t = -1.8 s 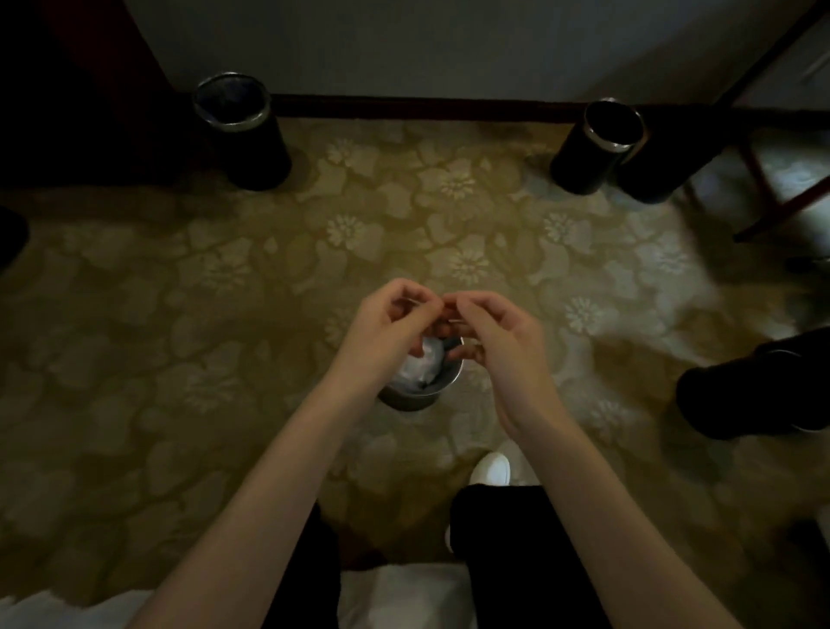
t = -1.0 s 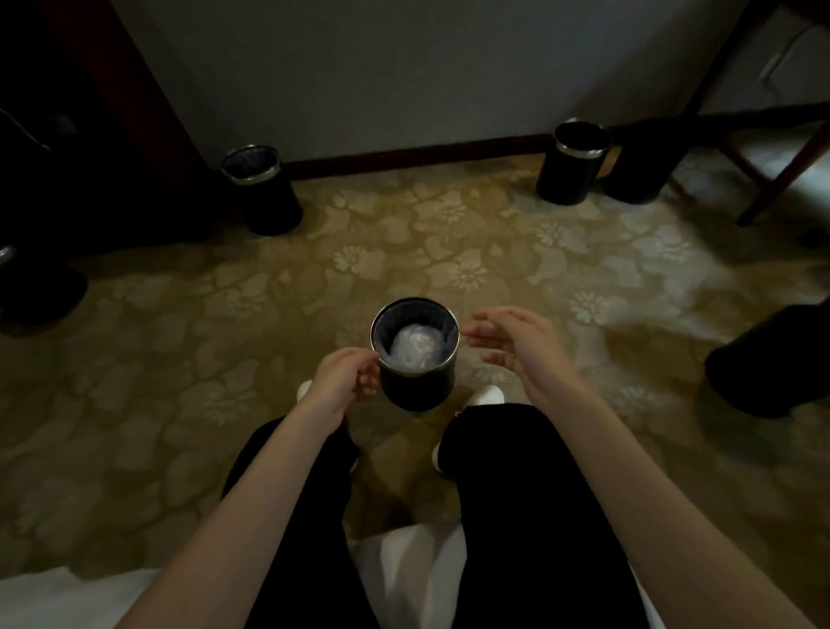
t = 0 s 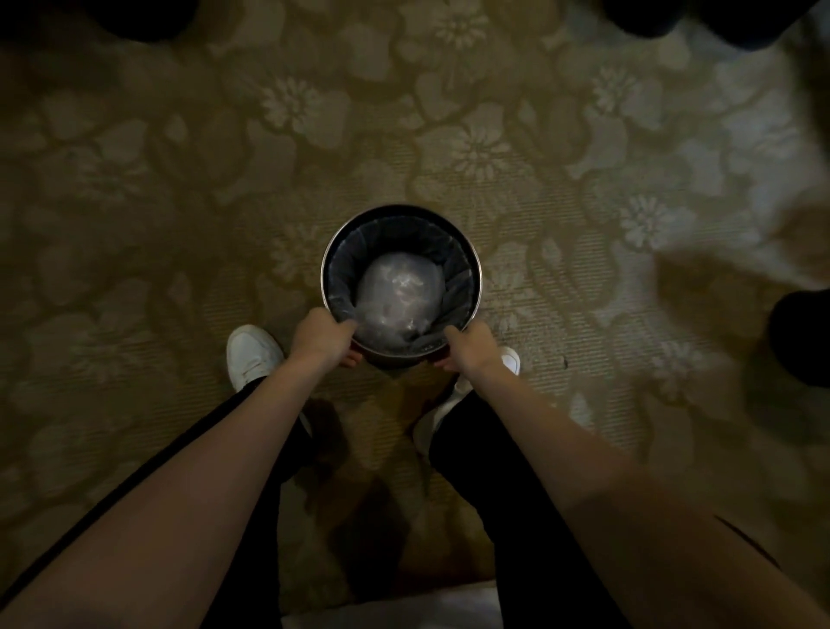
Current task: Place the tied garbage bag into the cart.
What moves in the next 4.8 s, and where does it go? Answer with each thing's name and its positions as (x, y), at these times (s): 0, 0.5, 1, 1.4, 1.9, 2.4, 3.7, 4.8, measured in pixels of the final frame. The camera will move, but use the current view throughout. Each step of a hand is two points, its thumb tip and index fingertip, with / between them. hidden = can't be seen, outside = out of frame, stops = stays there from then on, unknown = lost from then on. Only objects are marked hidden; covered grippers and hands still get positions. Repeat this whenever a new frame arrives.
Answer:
black bin sleeve with metal rim: (401, 284) (448, 244) (818, 339) (696, 344) (647, 366) (654, 371) stops
filled translucent garbage bag: (399, 296) (399, 296) (399, 296) (399, 296) (399, 296) (399, 296) (405, 271) (425, 223)
left hand: (351, 321)/(351, 332) (345, 322)/(347, 331) (662, 394)/(648, 380) (617, 359)/(621, 366) (578, 362)/(563, 351) (359, 331)/(345, 331) (338, 240)/(338, 239) outside
right hand: (444, 330)/(443, 335) (543, 337)/(527, 362) outside (720, 416)/(712, 418) (660, 421)/(661, 429) (651, 378)/(644, 396) (493, 233)/(478, 237) outside

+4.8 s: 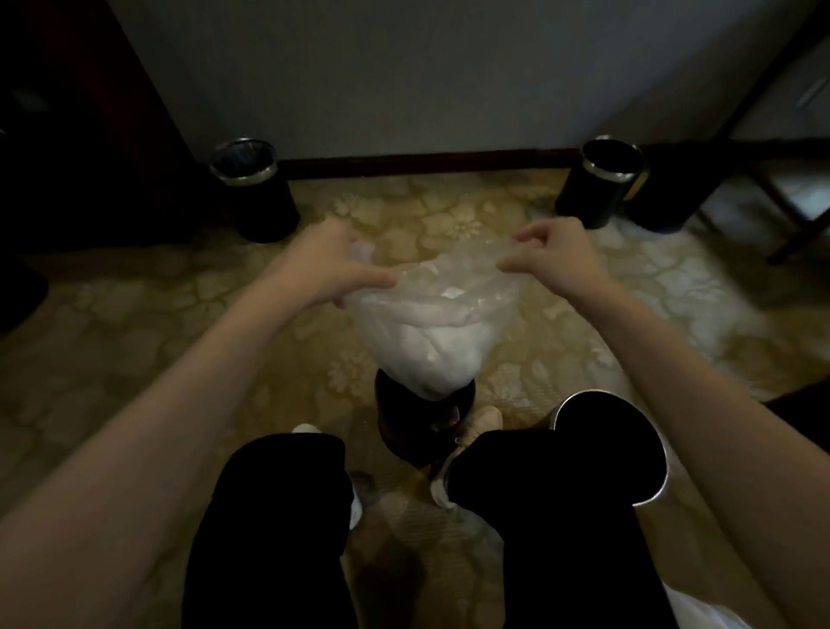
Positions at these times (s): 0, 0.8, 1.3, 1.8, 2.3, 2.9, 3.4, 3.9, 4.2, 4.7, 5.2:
filled translucent garbage bag: (434, 324) (414, 468) (312, 624) outside (439, 409) (430, 467) (430, 513) (420, 551) (397, 531) (365, 504) (384, 476)
left hand: (399, 273)/(368, 264) (137, 261)/(160, 324) (369, 337)/(391, 389) (371, 222)/(416, 314) (392, 482)/(199, 180) (442, 405)/(453, 350) (436, 390)/(467, 349) (511, 489)/(473, 377) (402, 410)/(402, 354) (353, 369)/(364, 420) (366, 373)/(378, 359)
right hand: (496, 261)/(508, 247) (668, 136)/(661, 163) (413, 246)/(451, 314) (444, 610)/(472, 318) (521, 273)/(480, 304) (425, 316)/(394, 313) (430, 343)/(396, 359) (425, 353)/(398, 368) (382, 390)/(342, 381) (379, 542)/(410, 433) (389, 488)/(420, 510)

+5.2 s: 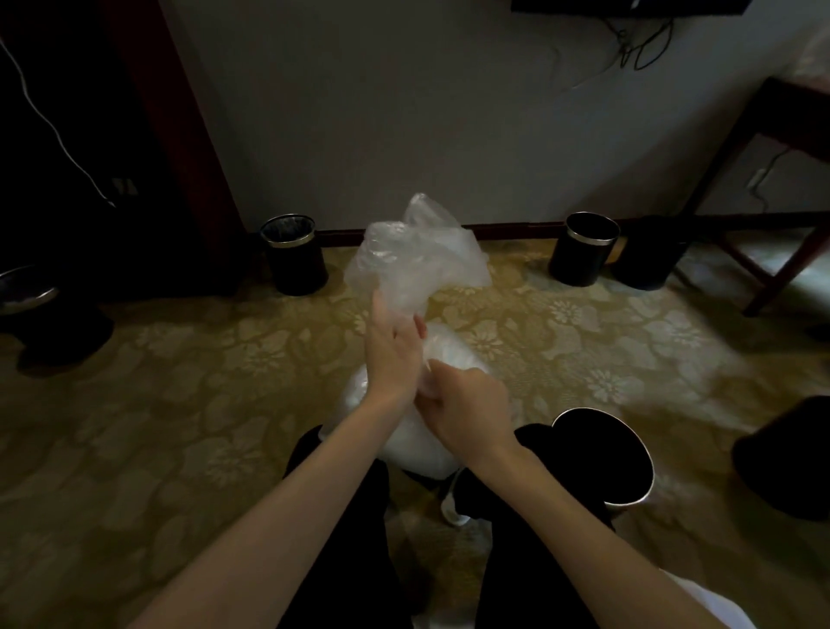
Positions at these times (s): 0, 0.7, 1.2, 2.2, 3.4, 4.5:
filled translucent garbage bag: (415, 370) (391, 396) (386, 395) (395, 348) (394, 350) (383, 351)
left hand: (404, 319)/(410, 314) (378, 355)/(383, 378) (381, 353)/(378, 356) (399, 305)/(403, 301) (399, 300)/(408, 306) (415, 325)/(432, 329)
right hand: (416, 390)/(436, 396) (391, 400)/(416, 410) (377, 412)/(390, 407) (384, 440)/(398, 404) (419, 401)/(427, 339) (413, 391)/(404, 395)

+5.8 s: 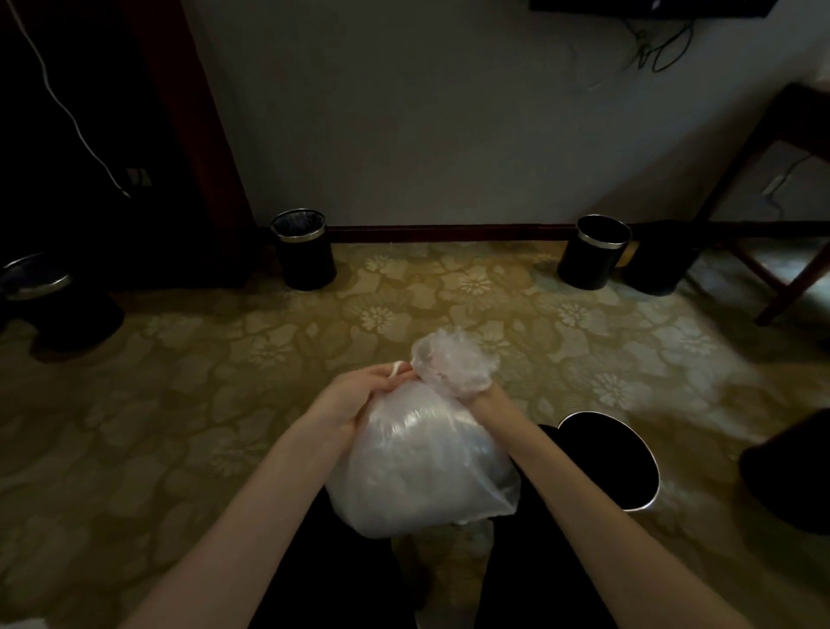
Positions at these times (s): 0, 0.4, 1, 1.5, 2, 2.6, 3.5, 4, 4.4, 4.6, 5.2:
filled translucent garbage bag: (425, 444) (427, 424) (416, 420) (410, 464) (414, 419) (438, 354) (438, 366) (428, 376) (446, 378) (452, 375) (353, 267)
left hand: (406, 385)/(418, 370) (415, 347)/(428, 328) (412, 363)/(413, 361) (420, 368)/(405, 383) (419, 353)/(428, 360) (424, 345)/(442, 349) (433, 355)/(425, 342) (424, 377)/(422, 351) (425, 367)/(415, 355) (406, 363)/(395, 354) (328, 280)/(319, 274)
right hand: (437, 373)/(431, 360) (428, 347)/(421, 343) (407, 360)/(400, 337) (412, 365)/(400, 363) (442, 320)/(441, 328) (453, 344)/(437, 366) (445, 359)/(440, 352) (449, 371)/(444, 360) (430, 356)/(433, 357) (449, 356)/(441, 348) (374, 266)/(372, 270)

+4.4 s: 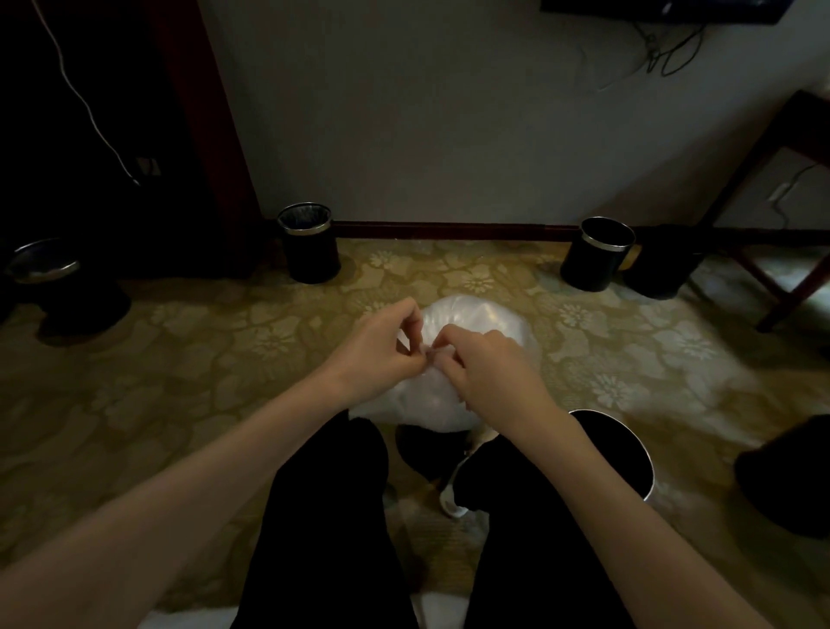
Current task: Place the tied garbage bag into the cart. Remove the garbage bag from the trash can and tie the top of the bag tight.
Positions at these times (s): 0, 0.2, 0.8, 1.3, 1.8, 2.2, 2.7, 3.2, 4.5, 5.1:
filled translucent garbage bag: (447, 363) (454, 360) (360, 256) outside outside outside outside outside outside hidden
left hand: (428, 355)/(418, 342) (409, 350)/(399, 339) (335, 269)/(327, 263) outside outside outside outside outside outside outside
right hand: (433, 344)/(435, 346) (451, 344)/(443, 336) (380, 257)/(378, 261) outside outside outside outside outside outside outside

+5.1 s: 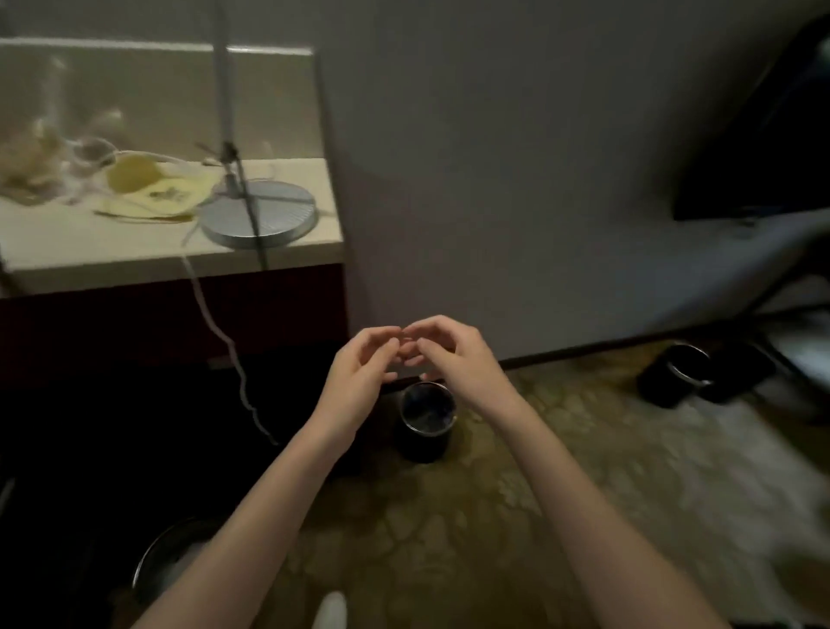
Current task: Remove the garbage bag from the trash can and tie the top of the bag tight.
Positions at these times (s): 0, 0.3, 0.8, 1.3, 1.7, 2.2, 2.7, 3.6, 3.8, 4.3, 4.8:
black bin sleeve with metal rim: (425, 420) (425, 420) (425, 420) (425, 420) (425, 420) (425, 420) (436, 412) (489, 362) (520, 372) (524, 415) (523, 416)
left hand: (394, 338)/(406, 329) (523, 347)/(531, 345) (495, 282)/(505, 285) (477, 257)/(488, 258) (463, 289)/(470, 291) (427, 393)/(430, 391) (416, 419)/(420, 424) (464, 351)/(465, 360) (497, 357)/(496, 366) (506, 404)/(505, 411) (455, 379)/(453, 382)
right hand: (419, 340)/(404, 334) (560, 355)/(547, 349) (530, 292)/(518, 290) (510, 255)/(499, 254) (502, 283)/(495, 284) (480, 376)/(479, 379) (461, 404)/(464, 409) (517, 345)/(517, 352) (552, 361)/(553, 367) (554, 419)/(553, 423) (482, 385)/(481, 386)

